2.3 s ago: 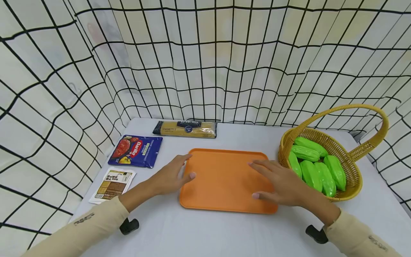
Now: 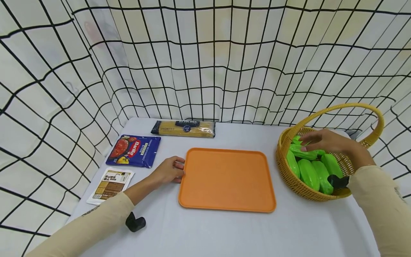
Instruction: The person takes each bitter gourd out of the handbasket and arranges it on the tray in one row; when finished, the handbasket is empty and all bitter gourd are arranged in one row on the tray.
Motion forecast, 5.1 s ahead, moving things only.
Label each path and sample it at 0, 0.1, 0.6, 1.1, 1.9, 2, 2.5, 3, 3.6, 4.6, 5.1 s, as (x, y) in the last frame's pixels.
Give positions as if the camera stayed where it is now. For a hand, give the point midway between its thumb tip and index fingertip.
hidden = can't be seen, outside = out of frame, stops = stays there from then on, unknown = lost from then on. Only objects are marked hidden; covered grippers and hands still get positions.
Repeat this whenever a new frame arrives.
green bitter gourd: (303, 152) (303, 152) (303, 152) (303, 152) (303, 152) (303, 152) (303, 147) (306, 145) (310, 147) (312, 159) (294, 169)
right hand: (291, 144) (291, 145) (290, 146) (290, 147) (288, 151) (288, 151) (290, 145) (293, 141) (301, 144) (306, 155) (283, 159)

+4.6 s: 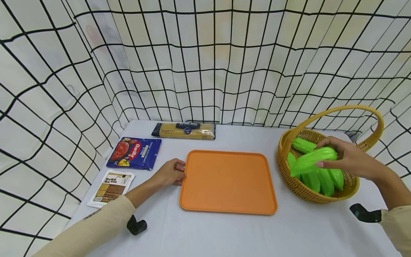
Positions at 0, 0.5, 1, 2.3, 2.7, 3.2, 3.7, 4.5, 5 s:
green bitter gourd: (313, 161) (295, 171) (270, 175) (228, 175) (220, 170) (212, 168) (214, 167) (208, 166) (199, 164)
right hand: (307, 157) (284, 161) (259, 164) (218, 164) (210, 159) (203, 155) (204, 155) (199, 156) (191, 154)

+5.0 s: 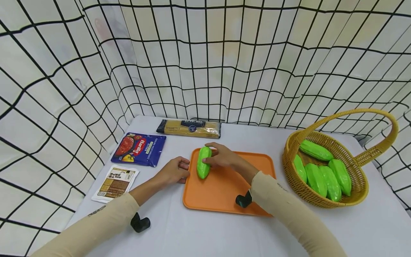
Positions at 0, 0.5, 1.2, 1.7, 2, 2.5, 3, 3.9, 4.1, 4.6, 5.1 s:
right hand: (196, 152) (193, 151) (194, 153) (195, 153) (198, 153) (207, 156) (237, 166) (303, 155) (302, 148) (300, 140) (299, 137)

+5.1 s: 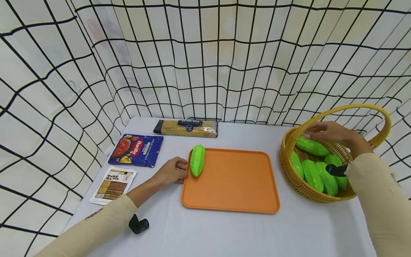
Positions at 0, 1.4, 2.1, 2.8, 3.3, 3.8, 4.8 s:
green bitter gourd: (311, 147) (312, 145) (314, 142) (315, 145) (315, 149) (318, 157) (301, 175)
right hand: (295, 133) (295, 140) (297, 135) (298, 137) (299, 139) (306, 145) (284, 160)

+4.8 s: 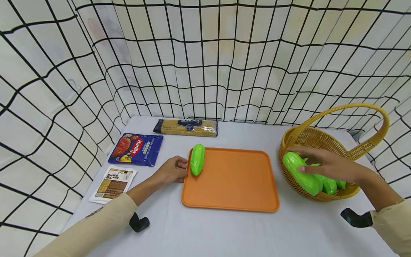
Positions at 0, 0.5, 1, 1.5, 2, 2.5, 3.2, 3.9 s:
green bitter gourd: (301, 173) (279, 177) (267, 176) (261, 176) (253, 175) (244, 169) (231, 168) (221, 165)
right hand: (283, 159) (262, 165) (250, 162) (245, 162) (238, 162) (231, 156) (219, 156) (211, 153)

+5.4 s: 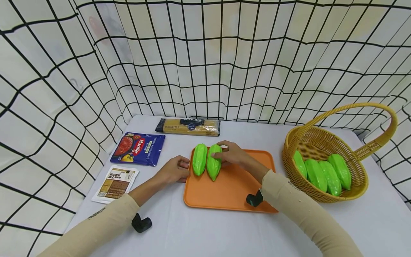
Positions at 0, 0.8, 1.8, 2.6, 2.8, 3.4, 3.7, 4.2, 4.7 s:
right hand: (206, 149) (207, 149) (229, 156) (274, 167) (284, 162) (296, 147) (291, 144) (288, 145) (284, 154)

